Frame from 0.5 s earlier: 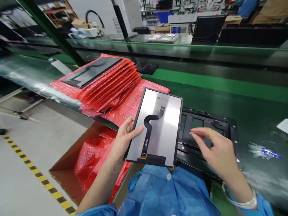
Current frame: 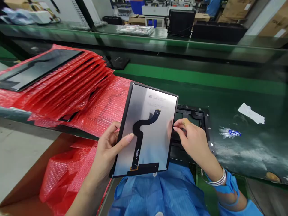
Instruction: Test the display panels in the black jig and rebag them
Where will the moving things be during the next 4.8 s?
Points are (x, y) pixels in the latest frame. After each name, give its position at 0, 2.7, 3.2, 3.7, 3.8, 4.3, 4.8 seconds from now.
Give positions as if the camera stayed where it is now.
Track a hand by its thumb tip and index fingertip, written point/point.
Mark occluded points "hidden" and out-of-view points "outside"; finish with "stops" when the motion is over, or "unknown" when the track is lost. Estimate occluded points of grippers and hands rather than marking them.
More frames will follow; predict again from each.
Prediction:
display panel with ribbon cable: (145, 130) (178, 124) stops
left hand: (136, 135)/(126, 132) (154, 130)/(158, 120) (155, 130)/(158, 120) (162, 131)/(163, 120) (180, 143)/(180, 127) (207, 154)/(209, 146) (187, 113)/(185, 107)

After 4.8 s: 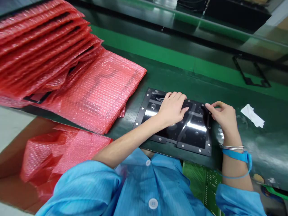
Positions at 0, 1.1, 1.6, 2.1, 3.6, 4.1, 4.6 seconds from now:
display panel with ribbon cable: (178, 121) (178, 98) (186, 93) (159, 46) (145, 36) stops
red bubble wrap bag: (101, 90) (101, 90) (101, 90) (101, 90) hidden hidden outside
thin black plastic bezel frame: (251, 71) (251, 71) (251, 71) (251, 71) (205, 56) (176, 125) (176, 127)
left hand: (187, 109)/(186, 101) (143, 73)/(144, 84) (161, 103)/(168, 90) (97, 75)/(118, 69) unknown
right hand: (205, 103)/(211, 111) (210, 107)/(204, 110) (217, 101)/(214, 107) (210, 52)/(211, 66) (210, 80)/(216, 74) (198, 147)/(193, 138) (194, 148)/(189, 135)

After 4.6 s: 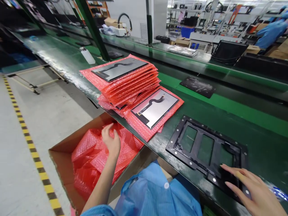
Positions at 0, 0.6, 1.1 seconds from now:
left hand: (116, 122)/(116, 118) (149, 102)/(147, 102) (147, 99)/(139, 99)
right hand: (229, 182)/(223, 167) (235, 187)/(228, 171) (236, 173)/(225, 162)

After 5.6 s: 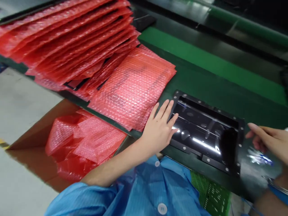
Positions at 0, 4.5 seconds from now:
display panel with ribbon cable: (205, 132) (195, 4)
left hand: (179, 129)/(185, 118) (185, 74)/(190, 80)
right hand: (248, 122)/(251, 136) (211, 38)/(208, 44)

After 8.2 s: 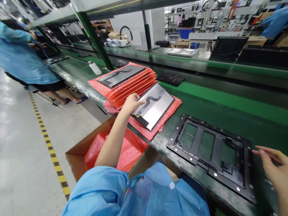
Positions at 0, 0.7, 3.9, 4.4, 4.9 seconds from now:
display panel with ribbon cable: (152, 106) (192, 135) (201, 142) (202, 142) (207, 144)
left hand: (145, 103)/(138, 101) (180, 135)/(172, 129) (184, 139)/(187, 132) (185, 141)/(187, 133) (181, 138)/(185, 131)
right hand: (263, 153)/(260, 152) (222, 143)/(216, 143) unknown

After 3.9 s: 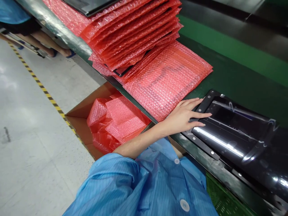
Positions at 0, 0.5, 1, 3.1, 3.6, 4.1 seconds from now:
display panel with ribbon cable: (245, 141) (246, 142) (240, 138) (240, 138) (237, 114) (263, 113)
left hand: (205, 125)/(211, 116) (205, 127)/(210, 116) (201, 122)/(207, 114) (265, 101)/(269, 96) (253, 89)/(243, 103) (255, 51)/(235, 79)

